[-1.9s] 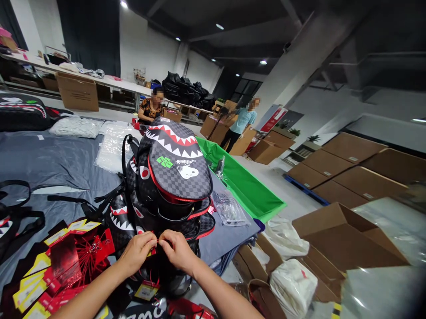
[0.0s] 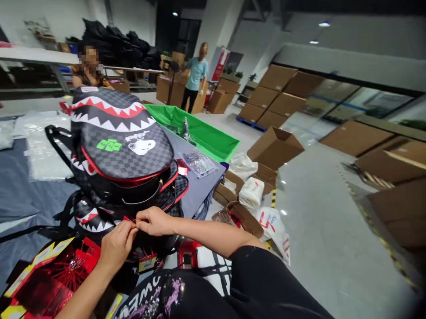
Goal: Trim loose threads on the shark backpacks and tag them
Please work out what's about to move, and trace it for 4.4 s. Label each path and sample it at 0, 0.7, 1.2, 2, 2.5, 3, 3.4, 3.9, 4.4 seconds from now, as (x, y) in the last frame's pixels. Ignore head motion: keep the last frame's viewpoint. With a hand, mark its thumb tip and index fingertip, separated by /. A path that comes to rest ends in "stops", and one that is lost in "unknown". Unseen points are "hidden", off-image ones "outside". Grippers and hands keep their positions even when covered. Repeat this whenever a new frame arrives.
red and yellow hang tag: (128, 222) (134, 237) (138, 238) (133, 240) (132, 239) (134, 237) (131, 243) (128, 244) (131, 243)
left hand: (136, 230)/(136, 232) (136, 225)/(139, 229) (142, 225)/(142, 226) (138, 221)/(138, 225) (137, 224)/(137, 226) (137, 228)/(137, 229) (136, 223)/(136, 232) (134, 222)/(135, 230) (137, 228)/(139, 229)

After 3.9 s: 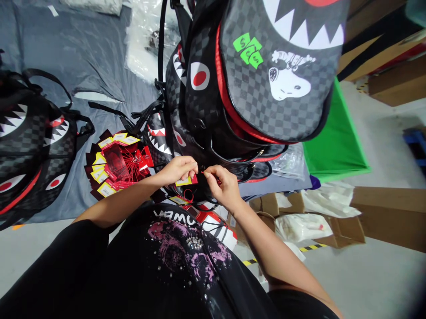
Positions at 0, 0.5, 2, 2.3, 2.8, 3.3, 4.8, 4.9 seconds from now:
red and yellow hang tag: (186, 181) (187, 181) hidden hidden hidden (196, 181) (190, 183) (189, 184)
left hand: (201, 167)/(197, 174) (198, 174)/(198, 175) (197, 178)/(192, 184) (193, 177)/(193, 177) (196, 176)/(196, 180) (197, 173)/(198, 176) (203, 174)/(200, 178) (202, 175)/(200, 177)
right hand: (207, 173)/(204, 176) (204, 174)/(200, 176) (200, 179)/(199, 182) (200, 179)/(199, 182) (201, 177)/(200, 181) (205, 175)/(203, 180) stops

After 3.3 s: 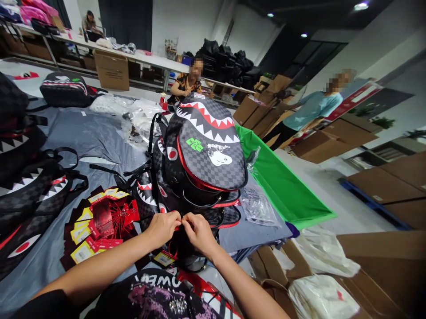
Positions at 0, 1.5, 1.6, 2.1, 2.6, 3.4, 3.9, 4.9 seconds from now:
red and yellow hang tag: (176, 228) (172, 230) (171, 232) (174, 227) (171, 230) (173, 229) (173, 229) (167, 219)
right hand: (183, 221)/(182, 226) (186, 221)/(183, 225) (186, 221)/(183, 224) (186, 219)/(184, 224) (185, 220)/(183, 224) (185, 220)/(184, 224) (185, 222)/(185, 226) (193, 228)/(193, 224)

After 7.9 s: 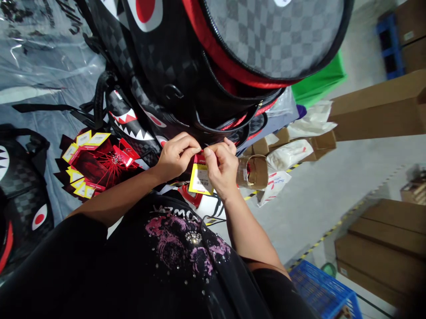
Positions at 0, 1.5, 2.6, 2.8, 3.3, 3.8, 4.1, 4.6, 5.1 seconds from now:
red and yellow hang tag: (202, 177) (204, 176) (204, 170) (206, 175) (204, 172) (206, 172) (172, 164) (167, 158) (167, 158)
left hand: (198, 147)/(199, 153) (198, 148)/(199, 154) (196, 148)/(200, 152) (197, 148)/(200, 152) (196, 148)/(200, 154) (196, 147)/(201, 155) (146, 143)/(151, 135) (104, 176)/(106, 174) (108, 180)/(109, 182)
right hand: (207, 150)/(205, 158) (206, 149)/(204, 156) (203, 153)/(204, 154) (205, 150)/(204, 157) (204, 152)/(204, 155) (206, 151)/(207, 156) (205, 169)/(201, 163) (145, 186)/(144, 185) (117, 181)/(112, 173)

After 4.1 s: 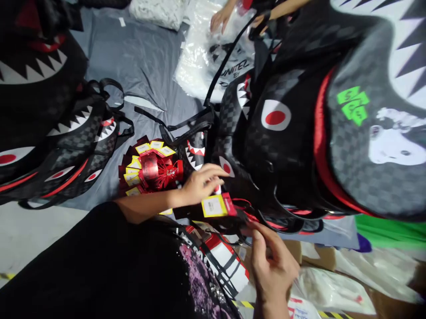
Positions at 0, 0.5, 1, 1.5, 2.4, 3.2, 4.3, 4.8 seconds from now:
small red tag with string: hidden (176, 172) (176, 172) (181, 175) (235, 161) (236, 163) (243, 181) (241, 173)
left hand: (218, 180)/(225, 177) (155, 176)/(156, 176) (158, 182)/(156, 183) (162, 166)/(162, 169) (235, 159)/(240, 164) (233, 161)/(243, 163) (243, 178)/(246, 183) (236, 177)/(237, 178)
right hand: (254, 232)/(251, 224) (185, 207)/(181, 205) (162, 187)/(161, 179) (191, 174)/(196, 158) (259, 181)/(255, 183) (259, 180)/(255, 186) (257, 175)/(253, 179) (248, 176)/(244, 179)

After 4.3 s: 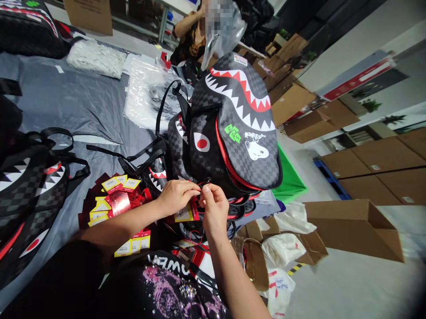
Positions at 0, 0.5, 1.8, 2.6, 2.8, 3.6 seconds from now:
left hand: (198, 190)/(201, 193) (193, 191)/(195, 191) (192, 190)/(195, 190) (192, 192)/(188, 188) (194, 194)/(188, 187) (200, 204)/(189, 194)
right hand: (205, 186)/(204, 189) (200, 188)/(199, 190) (198, 189)/(198, 189) (197, 191)/(200, 194) (195, 192)/(200, 194) (199, 198)/(208, 203)

